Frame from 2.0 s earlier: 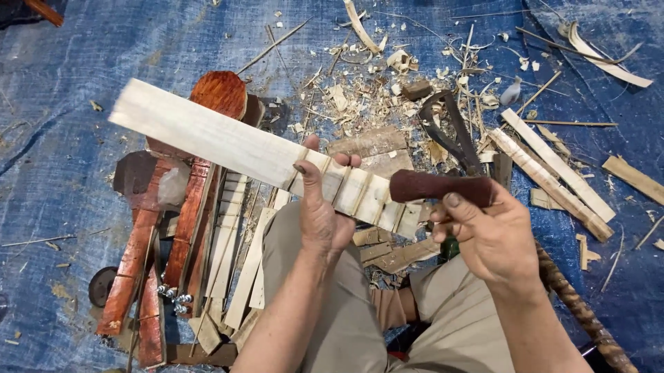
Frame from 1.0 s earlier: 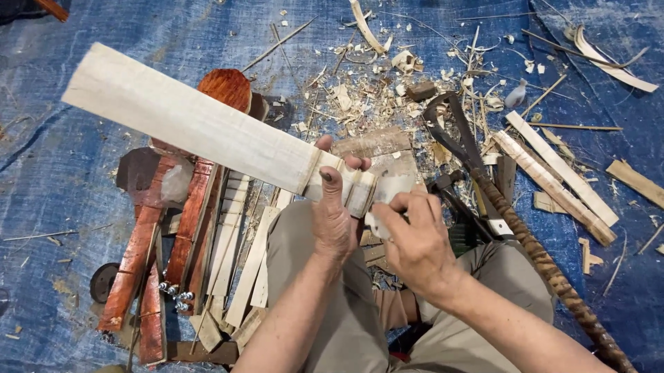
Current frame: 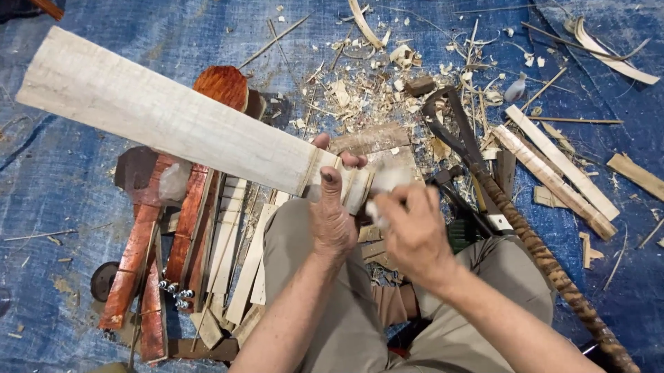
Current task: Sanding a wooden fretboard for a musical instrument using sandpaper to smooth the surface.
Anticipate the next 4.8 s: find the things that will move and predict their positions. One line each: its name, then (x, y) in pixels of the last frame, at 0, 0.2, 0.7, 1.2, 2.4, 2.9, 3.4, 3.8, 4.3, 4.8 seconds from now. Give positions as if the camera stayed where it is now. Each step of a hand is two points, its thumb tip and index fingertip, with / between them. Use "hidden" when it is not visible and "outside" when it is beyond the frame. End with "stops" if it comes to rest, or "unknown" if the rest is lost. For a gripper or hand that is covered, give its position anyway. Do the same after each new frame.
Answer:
pale wooden fretboard: (220, 136) (218, 135) (220, 138) (267, 123) (378, 116) (363, 116) (268, 151) (275, 154) (268, 146) (263, 134)
maroon sandpaper with white backing: (388, 192) (381, 205) (402, 227) (427, 175) (420, 216) (415, 219) (445, 192) (427, 212) (400, 216) (404, 205)
left hand: (324, 170)/(325, 138) (323, 171)/(323, 139) (310, 170)/(310, 131) (366, 168)/(347, 138) (414, 211)/(409, 182) (409, 211)/(402, 173) (342, 155)/(337, 137) (340, 160)/(338, 141) (351, 162)/(347, 146) (359, 165)/(352, 148)
right hand: (384, 199)/(375, 201) (379, 208)/(366, 211) (400, 238)/(383, 211) (432, 177)/(439, 182) (412, 238)/(415, 219) (423, 236)/(421, 220) (442, 200)/(444, 181) (432, 211)/(417, 208) (414, 213)/(383, 215) (397, 206)/(390, 203)

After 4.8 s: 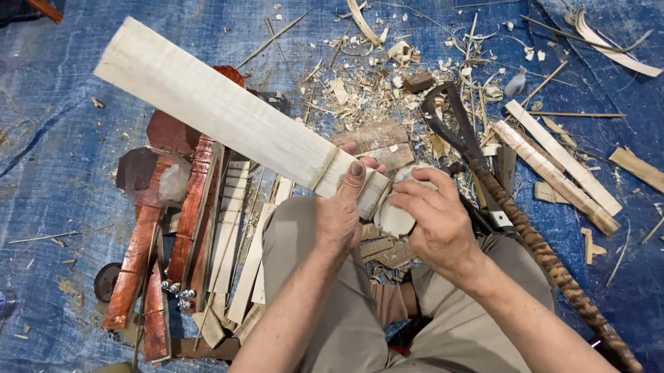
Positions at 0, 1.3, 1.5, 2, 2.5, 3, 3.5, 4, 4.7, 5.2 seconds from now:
pale wooden fretboard: (261, 133) (276, 129) (272, 129) (274, 127) (277, 123) (282, 140) (279, 139) (261, 130) stops
maroon sandpaper with white backing: (403, 202) (400, 207) (410, 199) (398, 205) (403, 205) (463, 167) (427, 226) (413, 212) (409, 216) (421, 203)
left hand: (357, 163)/(350, 146) (351, 159)/(349, 147) (354, 159)/(351, 145) (348, 157)/(348, 143) (350, 157)/(349, 146) (332, 152)/(346, 140) (324, 152)/(342, 138) stops
right hand: (396, 203)/(389, 200) (392, 214)/(384, 211) (397, 201)/(390, 197) (379, 218)/(379, 216) (388, 206)/(383, 210) (458, 173)/(459, 154) (410, 231)/(405, 227) (399, 221)/(393, 210) (393, 230)/(389, 218) (411, 210)/(401, 203)

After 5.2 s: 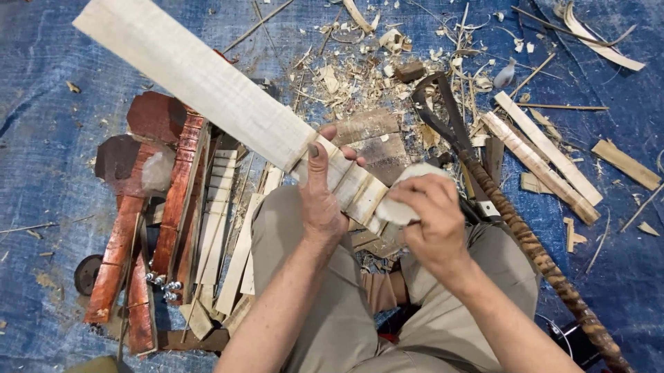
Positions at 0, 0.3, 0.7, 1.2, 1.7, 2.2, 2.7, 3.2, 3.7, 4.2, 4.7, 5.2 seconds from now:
pale wooden fretboard: (249, 114) (246, 113) (247, 110) (242, 114) (258, 122) (348, 117) (350, 114) (391, 116) (244, 139) (234, 139) stops
maroon sandpaper with white backing: (412, 194) (410, 190) (399, 201) (394, 211) (441, 178) (450, 166) (419, 157) (427, 164) (446, 204) (418, 203) (413, 213) (409, 212)
left hand: (311, 145)/(331, 130) (310, 143)/(331, 128) (312, 147)/(332, 132) (307, 146)/(329, 130) (304, 149)/(332, 132) (373, 162)/(396, 159) (385, 175)/(404, 169) (419, 194)/(422, 192) (334, 146)/(318, 130) stops
right hand: (402, 200)/(392, 194) (394, 202)/(386, 197) (391, 208)/(384, 202) (372, 221)/(370, 217) (439, 180)/(429, 167) (451, 168)/(452, 162) (410, 166)/(427, 159) (418, 167)/(421, 174) (440, 194)/(448, 183) (406, 199)/(414, 183) (402, 209)/(410, 196) (401, 206)/(406, 196)

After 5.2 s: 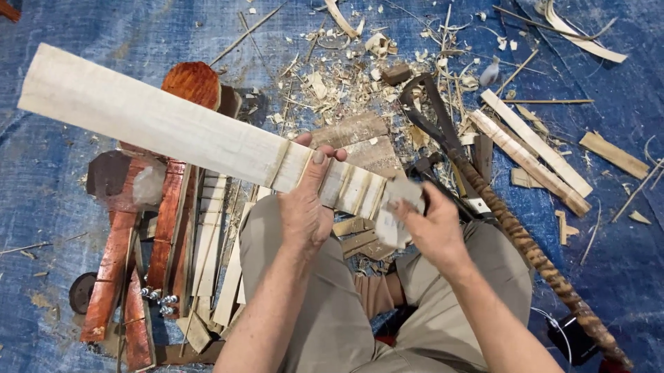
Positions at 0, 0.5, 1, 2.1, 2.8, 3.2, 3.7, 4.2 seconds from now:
maroon sandpaper with white backing: (399, 211) (403, 201) (385, 229) (384, 228) (385, 222) (384, 222) (382, 224) (393, 196)
right hand: (391, 205)/(396, 195) (401, 193)/(406, 189) (381, 220)/(390, 218) (384, 216)/(393, 217) (385, 212)/(395, 209) (386, 216)/(392, 209) (382, 215)/(391, 208) (389, 187)/(398, 186)

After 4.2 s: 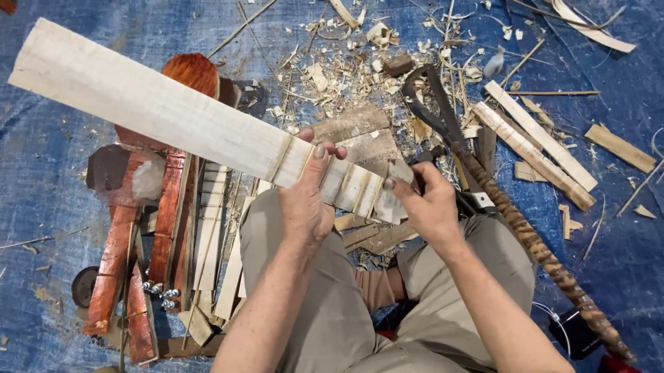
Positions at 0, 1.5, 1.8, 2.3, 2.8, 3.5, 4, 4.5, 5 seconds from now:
pale wooden fretboard: (213, 132) (203, 121) (207, 120) (205, 121) (197, 125) (214, 128) (224, 121) (210, 126) (215, 118)
maroon sandpaper with white backing: (395, 192) (378, 222) (378, 218) (375, 222) (378, 239) (395, 194) (410, 190) (381, 203) (386, 197)
left hand: (323, 148)/(309, 130) (324, 142)/(307, 124) (321, 143)/(307, 127) (320, 144)/(306, 127) (314, 142)/(300, 125) (317, 143)/(304, 127) (321, 145)/(308, 128) (328, 143)/(312, 126) (339, 152)/(325, 134)
right hand: (391, 183)/(400, 182) (380, 211)/(387, 205) (378, 206)/(383, 201) (369, 213)/(377, 209) (375, 232)/(383, 220) (398, 192)/(406, 184) (401, 197)/(410, 182) (384, 195)/(393, 190) (391, 194)/(393, 183)

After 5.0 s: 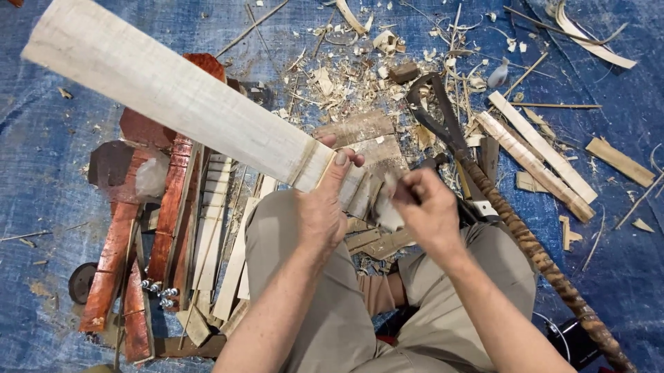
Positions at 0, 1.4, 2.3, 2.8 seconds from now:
pale wooden fretboard: (222, 119) (218, 120) (250, 122) (371, 91)
maroon sandpaper with white backing: (389, 201) (389, 201) (433, 191) (498, 182)
left hand: (344, 156)/(330, 137) (342, 154)/(328, 138) (360, 152)/(345, 132) (354, 312)/(339, 241)
right hand: (394, 199)/(396, 188) (389, 199)/(398, 188) (422, 187)/(420, 178) (498, 176)/(509, 158)

